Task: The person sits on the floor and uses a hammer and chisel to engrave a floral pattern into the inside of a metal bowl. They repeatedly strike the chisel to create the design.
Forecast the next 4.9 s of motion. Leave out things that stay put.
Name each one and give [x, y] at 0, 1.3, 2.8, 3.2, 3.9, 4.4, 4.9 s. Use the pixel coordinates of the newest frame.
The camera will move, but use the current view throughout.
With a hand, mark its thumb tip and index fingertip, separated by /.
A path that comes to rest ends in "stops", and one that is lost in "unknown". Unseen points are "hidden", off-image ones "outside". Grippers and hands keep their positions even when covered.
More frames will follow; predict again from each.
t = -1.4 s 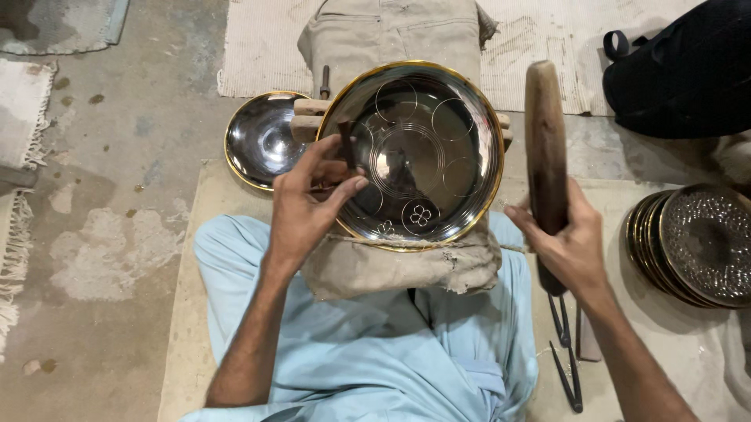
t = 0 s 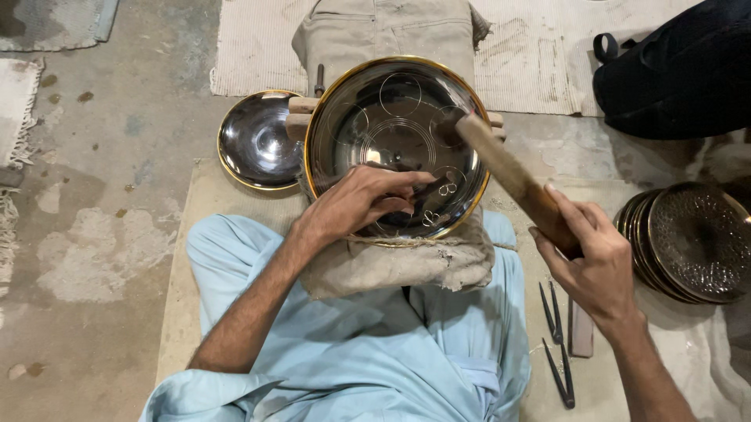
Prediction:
wooden mallet stick: [530, 197] [544, 163] [527, 236] [565, 265] [525, 241] [528, 234] [534, 217]
dark metal chisel: [425, 189] [386, 180] [426, 190] [431, 182] [435, 205] [437, 205] [429, 190]
left hand: [410, 211]/[433, 172] [398, 200]/[378, 161] [412, 215]/[439, 182] [412, 204]/[437, 167] [415, 215]/[449, 195] [414, 212]/[447, 190] [408, 207]/[431, 177]
right hand: [537, 237]/[552, 189] [541, 181]/[501, 143] [536, 260]/[543, 216] [488, 282]/[496, 276] [518, 265]/[544, 245] [514, 259]/[539, 239] [528, 246]/[548, 221]

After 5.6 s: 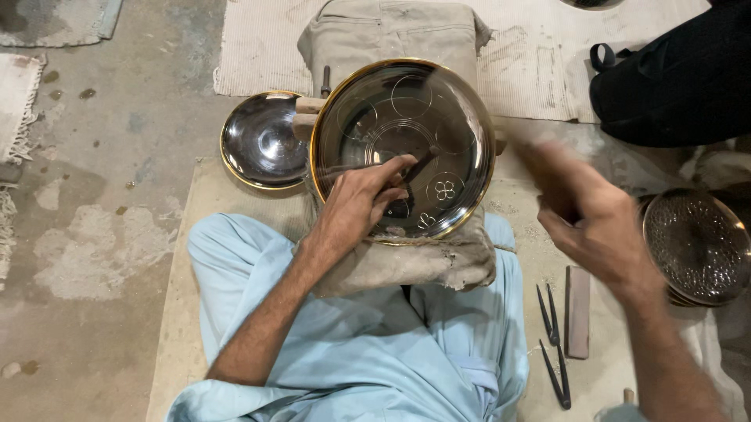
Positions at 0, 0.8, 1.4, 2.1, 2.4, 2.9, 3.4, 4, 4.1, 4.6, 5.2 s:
wooden mallet stick: [546, 176] [498, 99] [528, 136] [536, 139] [527, 134] [537, 127] [527, 129] [534, 147] [519, 121] [519, 155] [564, 166]
dark metal chisel: [414, 170] [382, 169] [379, 173] [374, 172] [373, 175] [377, 174] [382, 174] [402, 174] [406, 170] [416, 171] [428, 187]
left hand: [402, 193]/[410, 157] [393, 189]/[376, 148] [393, 189]/[377, 155] [389, 186]/[368, 147] [395, 188]/[378, 163] [395, 191]/[375, 166] [401, 188]/[379, 159] [409, 195]/[399, 159] [406, 193]/[401, 156] [411, 199]/[410, 159] [414, 209]/[433, 173]
right hand: [539, 210]/[548, 147] [527, 145]/[509, 73] [535, 148]/[482, 114] [550, 155]/[509, 113] [535, 145]/[492, 111] [533, 126]/[470, 99] [525, 139]/[492, 134] [541, 164]/[506, 124] [537, 165]/[530, 99] [554, 184]/[545, 133] [540, 213]/[558, 183]

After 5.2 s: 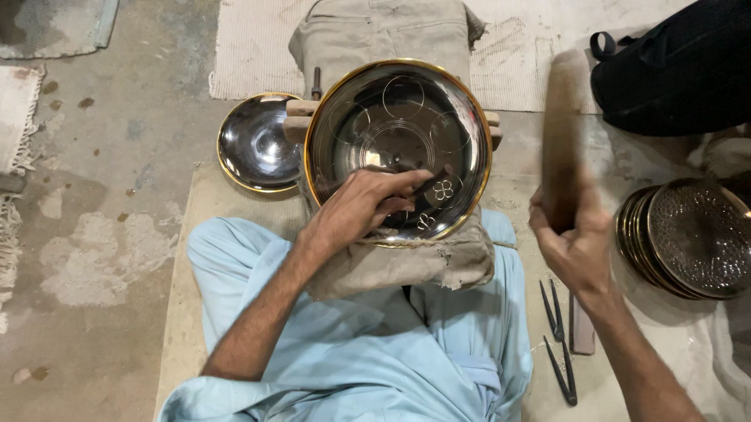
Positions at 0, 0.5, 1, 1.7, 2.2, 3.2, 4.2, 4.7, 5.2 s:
wooden mallet stick: [561, 158] [551, 186] [567, 196] [527, 213] [518, 193] [544, 204] [505, 158] [496, 130] [504, 129]
dark metal chisel: [422, 185] [424, 183] [432, 189] [422, 183] [418, 185] [424, 194] [397, 178] [371, 179] [370, 179]
left hand: [410, 208]/[427, 171] [412, 206]/[429, 165] [413, 209]/[434, 175] [404, 205]/[429, 167] [406, 207]/[420, 169] [400, 216]/[421, 180] [388, 202]/[393, 165] [384, 199]/[368, 164] [385, 201]/[365, 167]
right hand: [538, 207]/[555, 176] [545, 225]/[569, 178] [545, 216]/[567, 184] [544, 237]/[542, 196] [520, 241]/[543, 195] [533, 228]/[553, 194] [532, 203]/[515, 152] [515, 162]/[494, 137] [521, 155]/[489, 124]

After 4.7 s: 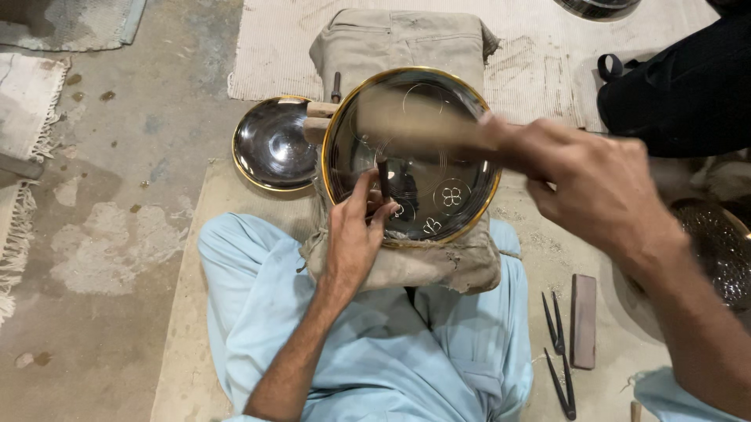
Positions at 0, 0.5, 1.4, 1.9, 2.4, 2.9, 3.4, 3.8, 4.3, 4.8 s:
wooden mallet stick: [510, 143] [519, 142] [522, 134] [504, 115] [528, 135] [570, 203] [562, 257] [507, 249] [539, 211] [536, 130]
dark metal chisel: [384, 184] [382, 183] [388, 183] [388, 181] [406, 182] [431, 198] [435, 214] [439, 220] [416, 175] [433, 181]
left hand: [395, 205]/[381, 169] [396, 206]/[379, 171] [403, 206]/[386, 168] [403, 203]/[387, 170] [408, 212]/[402, 173] [413, 221]/[433, 184] [411, 227]/[444, 203] [408, 229]/[441, 211] [402, 203]/[418, 159] [422, 210]/[438, 165]
right hand: [527, 175]/[508, 149] [534, 169]/[504, 137] [541, 167]/[519, 128] [535, 167]/[518, 98] [543, 184]/[543, 123] [547, 230]/[566, 199] [525, 263]/[538, 251] [515, 271]/[525, 251] [502, 234]/[521, 218] [502, 166]/[525, 142]

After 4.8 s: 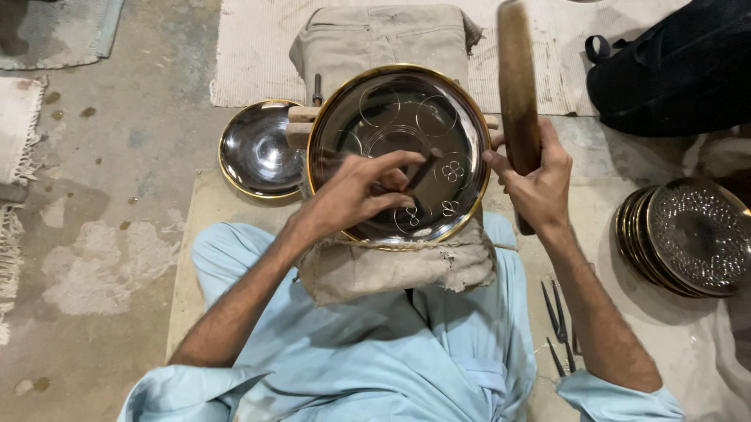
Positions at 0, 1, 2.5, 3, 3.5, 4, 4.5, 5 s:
wooden mallet stick: [520, 117] [568, 246] [523, 256] [591, 211] [535, 210] [522, 181] [512, 144] [498, 125]
dark metal chisel: [420, 175] [457, 218] [449, 217] [437, 198] [430, 186] [418, 181] [401, 173] [382, 179]
left hand: [410, 204]/[424, 158] [427, 222]/[461, 207] [424, 224]/[458, 201] [419, 216]/[445, 184] [418, 211]/[438, 174] [409, 201]/[418, 162] [397, 197]/[393, 158] [398, 199]/[380, 166]
right hand: [489, 155]/[511, 130] [515, 266]/[534, 260] [516, 279]/[531, 254] [543, 255]/[602, 215] [555, 242]/[562, 198] [553, 215]/[541, 171] [544, 178]/[513, 135] [530, 158]/[501, 110]

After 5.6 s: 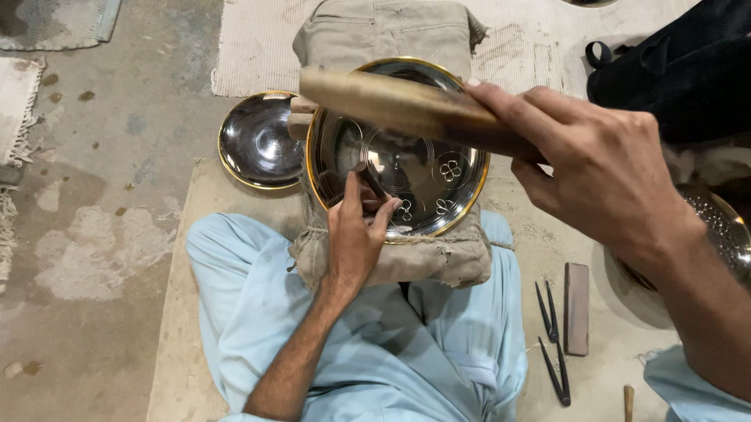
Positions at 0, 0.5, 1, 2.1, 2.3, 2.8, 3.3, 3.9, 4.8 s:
wooden mallet stick: [481, 127] [525, 148] [572, 177] [533, 258] [551, 288] [558, 271] [513, 263] [568, 260] [546, 201]
dark metal chisel: [372, 184] [401, 174] [432, 185] [450, 220] [450, 233] [460, 208] [455, 227] [455, 214] [409, 176]
left hand: [397, 200]/[375, 176] [412, 197]/[400, 157] [423, 212]/[440, 171] [423, 228]/[457, 206] [419, 227]/[459, 221] [433, 223]/[467, 200] [428, 221]/[470, 214] [430, 223]/[463, 202] [413, 203]/[406, 162]
right hand: [514, 152]/[477, 87] [553, 174]/[521, 122] [553, 224]/[570, 189] [527, 267]/[535, 254] [526, 271]/[528, 268] [487, 287]/[496, 281] [513, 285]/[530, 275] [517, 276]/[531, 274] [537, 241]/[566, 192]

